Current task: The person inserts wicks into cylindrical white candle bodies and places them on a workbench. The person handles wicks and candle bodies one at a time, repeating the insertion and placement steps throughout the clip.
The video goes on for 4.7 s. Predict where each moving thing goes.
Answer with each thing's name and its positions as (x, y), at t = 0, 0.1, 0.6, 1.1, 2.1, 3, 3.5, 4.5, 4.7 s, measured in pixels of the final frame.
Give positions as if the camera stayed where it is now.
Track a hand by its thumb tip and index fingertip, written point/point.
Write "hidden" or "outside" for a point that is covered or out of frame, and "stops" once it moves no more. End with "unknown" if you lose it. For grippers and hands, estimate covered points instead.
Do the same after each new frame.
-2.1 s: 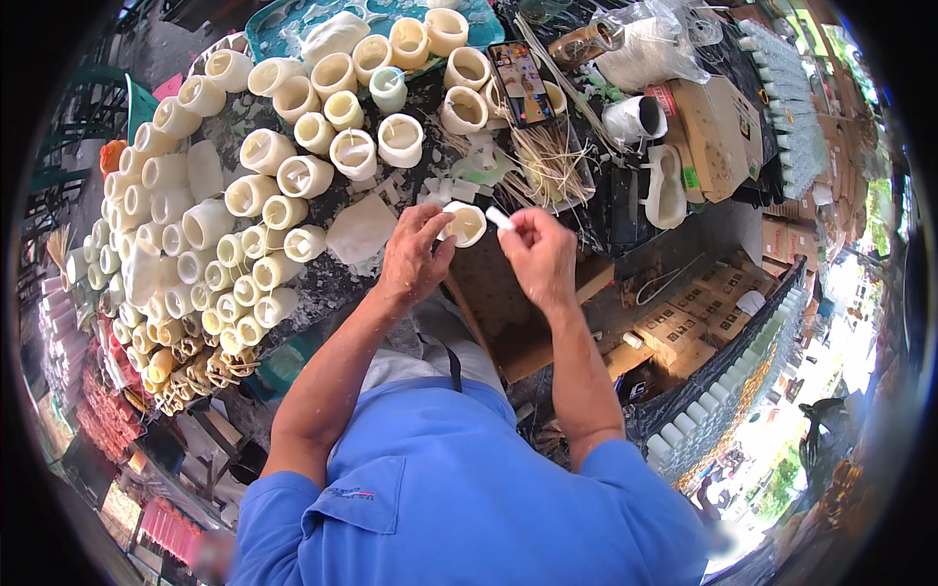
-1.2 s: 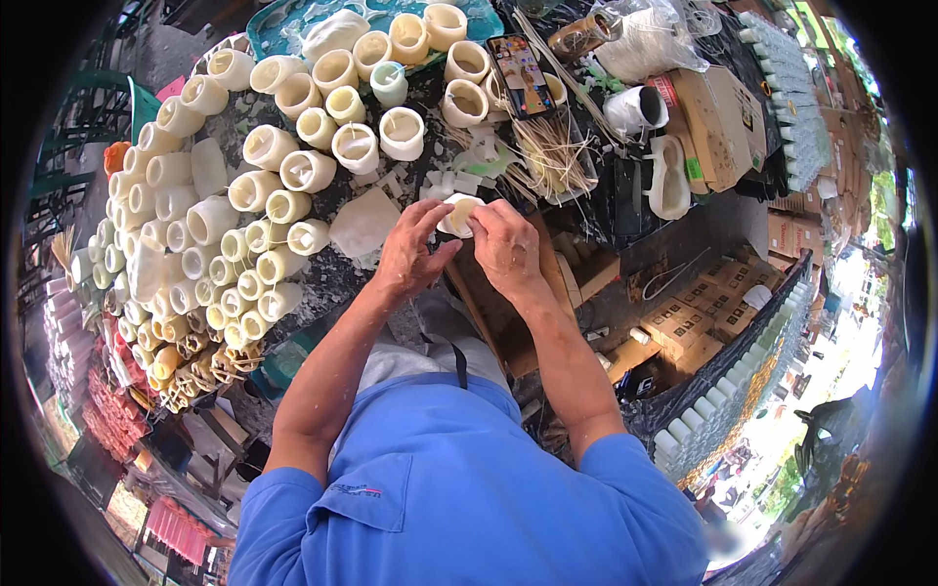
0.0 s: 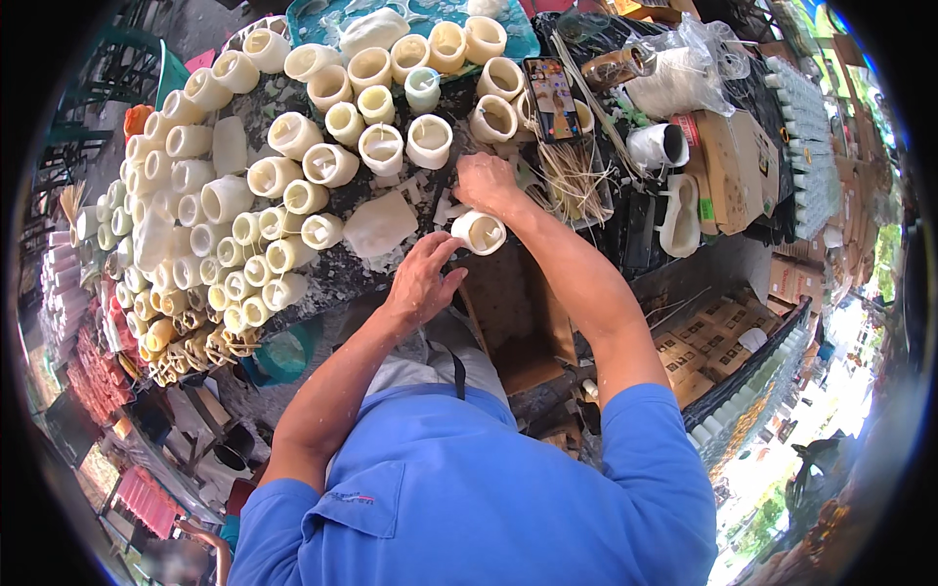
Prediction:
small white wax piece: hidden hidden hidden hidden (430, 243) (440, 298) (519, 253) (486, 235) (477, 237)
left hand: (460, 272)/(459, 242) (460, 272)/(458, 241) (455, 277)/(447, 245) (415, 196)/(411, 189) (417, 256)/(425, 246) (435, 287)/(420, 296) (399, 257)/(387, 263) (425, 258)/(424, 255) (448, 282)/(449, 277)
right hand: (459, 185)/(467, 176) (464, 179)/(470, 173) (514, 189)/(523, 193) (513, 262)/(519, 255) (456, 301)/(458, 282) (440, 302)/(444, 295) (527, 255)/(526, 255) (475, 251)/(486, 233) (471, 285)/(475, 262)

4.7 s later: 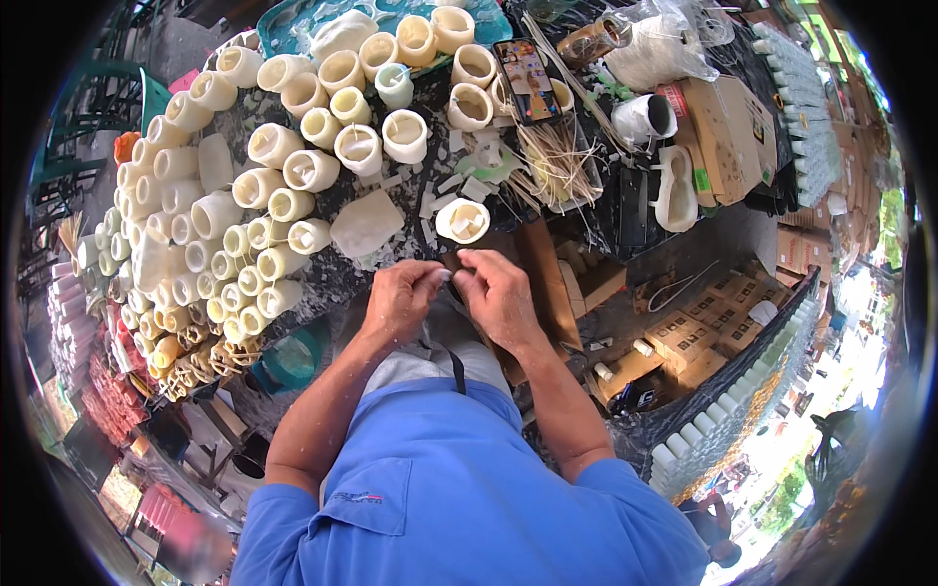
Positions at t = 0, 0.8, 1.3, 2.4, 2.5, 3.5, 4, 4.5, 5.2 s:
white cylindrical candle body: (462, 221) (464, 220) (474, 223) (256, 115) (256, 113) (249, 121) (227, 138) (222, 137) (199, 138)
white cylindrical candle body: (214, 163) (214, 163) (214, 163) hidden hidden (223, 166) (223, 182) (222, 188) (384, 270)
left hand: (437, 276)/(439, 270) (455, 250)/(446, 199) (472, 243)/(467, 200) (255, 142)/(244, 116) (255, 138)/(244, 118) (218, 159)/(205, 144) (213, 180)/(213, 149) (215, 189)/(201, 164) (364, 249)/(373, 244)
right hand: (459, 277)/(462, 252) (488, 251)/(494, 220) (468, 244)/(480, 202) (269, 138)/(271, 116) (268, 140)/(273, 116) (255, 142)/(262, 110) (235, 153)/(235, 125) (238, 150)/(238, 128) (373, 303)/(391, 253)

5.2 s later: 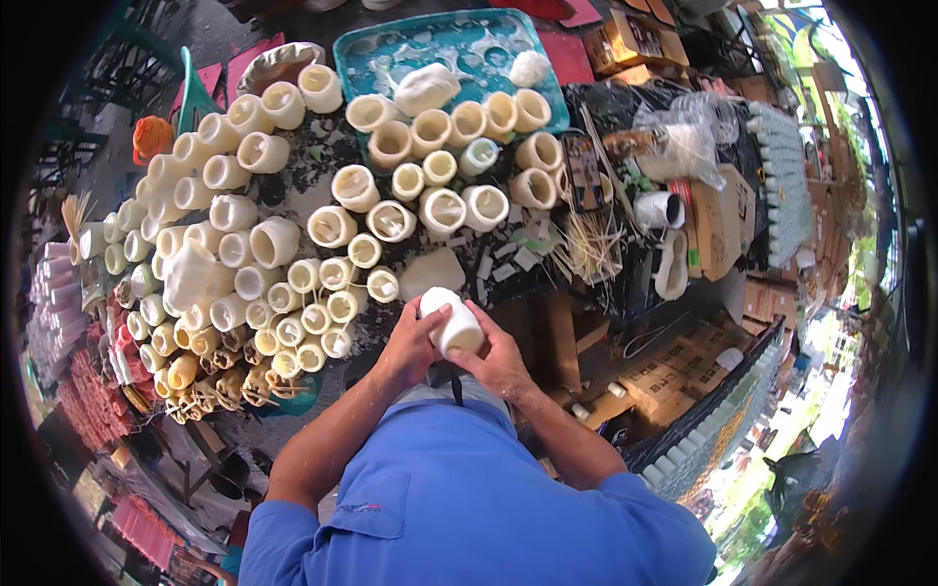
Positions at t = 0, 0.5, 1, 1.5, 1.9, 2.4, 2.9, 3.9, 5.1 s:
white cylindrical candle body: (451, 322) (473, 348) (496, 347) (507, 346) (510, 344) (515, 346) (517, 344) (527, 314) (528, 302)
long white wick: hidden hidden (573, 306) (592, 350) (582, 360) (569, 350) (554, 353) (498, 258) hidden
left hand: (442, 304)/(435, 296) (471, 349)/(477, 312) (507, 369)/(498, 318) (514, 364)/(510, 327) (513, 362)/(514, 323) (512, 360)/(519, 321) (520, 358)/(521, 318) (515, 292)/(513, 278) (483, 292)/(481, 278)
right hand: (448, 352)/(458, 308) (540, 272)/(544, 268) (550, 329)/(549, 321) (533, 348)/(532, 343) (533, 352)/(534, 344) (541, 353)/(543, 345) (528, 346)/(529, 332) (505, 324)/(504, 309) (512, 311)/(540, 290)

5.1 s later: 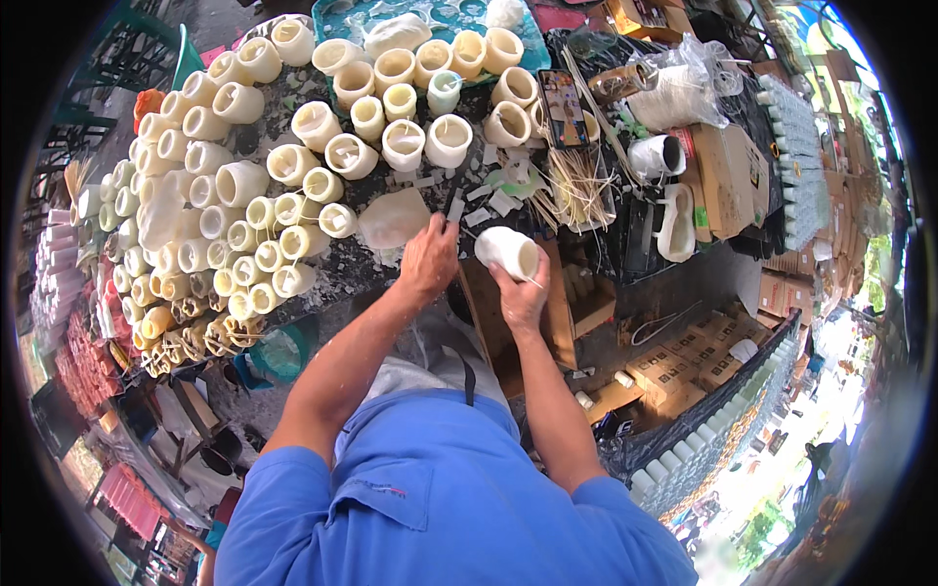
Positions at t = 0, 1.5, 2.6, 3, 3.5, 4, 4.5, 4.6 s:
white cylindrical candle body: (507, 253) (475, 224) stops
flat white wax piece: (456, 211) (517, 226) (505, 226) (492, 215) hidden hidden hidden hidden
white wax strip: hidden hidden hidden hidden hidden hidden (510, 188) (498, 227)
left hand: (457, 242)/(456, 228) (469, 237)/(473, 227) (475, 216)/(474, 211) (476, 254)/(484, 245) (473, 261)/(481, 249) stops
right hand: (489, 264)/(523, 242) (515, 229)/(503, 224) (491, 244)/(499, 232) (493, 227)/(498, 215) (483, 193)/(481, 186) (517, 200)/(520, 194) (513, 200)/(516, 190) (501, 222)/(503, 212)

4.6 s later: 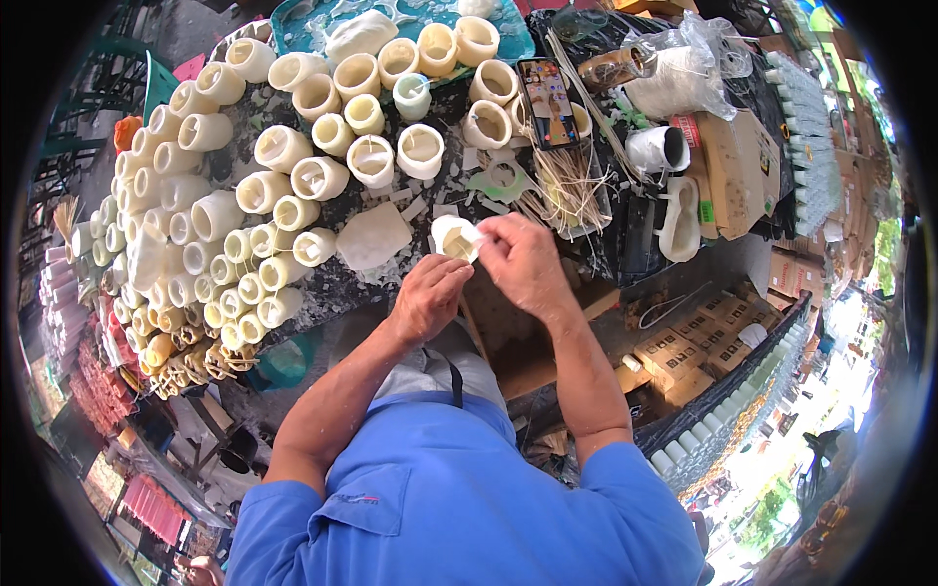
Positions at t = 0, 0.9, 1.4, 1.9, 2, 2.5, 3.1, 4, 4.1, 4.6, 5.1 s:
long white wick: (463, 251) (459, 232) (460, 234) (457, 242) (456, 250) (462, 250) (460, 253) (458, 257) (458, 251) (457, 230) (460, 237)
white wax strip: hidden hidden hidden hidden hidden hidden hidden (466, 243) (494, 236) (462, 242) (469, 236)
left hand: (460, 281)/(470, 268) (454, 233)/(455, 226) (458, 227)/(458, 221) (453, 248)/(452, 247) (455, 260)/(454, 256) (464, 272)/(466, 264) (460, 277)/(464, 269) (460, 276)/(463, 270) (455, 262)/(457, 256) (449, 230)/(448, 221) (452, 242)/(455, 234)
right hand: (482, 237)/(485, 224) (474, 261)/(484, 248) (496, 160)/(501, 163) (499, 156)/(506, 157) (502, 161)/(508, 161) (473, 233)/(467, 220) (411, 211)/(414, 210) (476, 249)/(473, 229) (499, 247)/(501, 230) (466, 257)/(464, 238) (480, 240)/(483, 234)

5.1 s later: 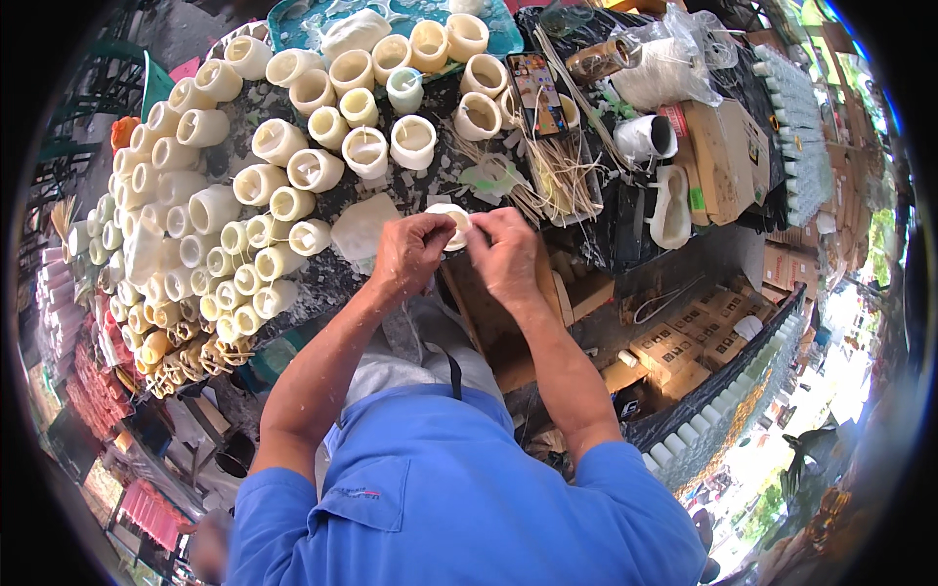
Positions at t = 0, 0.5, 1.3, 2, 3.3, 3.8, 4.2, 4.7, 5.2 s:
left hand: (446, 231)/(448, 223) (440, 241)/(441, 234) (424, 240)/(423, 223) (446, 261)/(430, 197) (435, 237)/(435, 226) (442, 252)/(442, 243) (444, 250)/(444, 239) (382, 204)/(367, 200) (388, 188)/(371, 189)
right hand: (472, 228)/(475, 223) (488, 209)/(495, 204) (504, 219)/(500, 206) (444, 255)/(463, 205) (425, 175)/(432, 162) (430, 166)/(440, 159) (471, 224)/(468, 211) (462, 299)/(465, 290) (448, 299)/(452, 293)

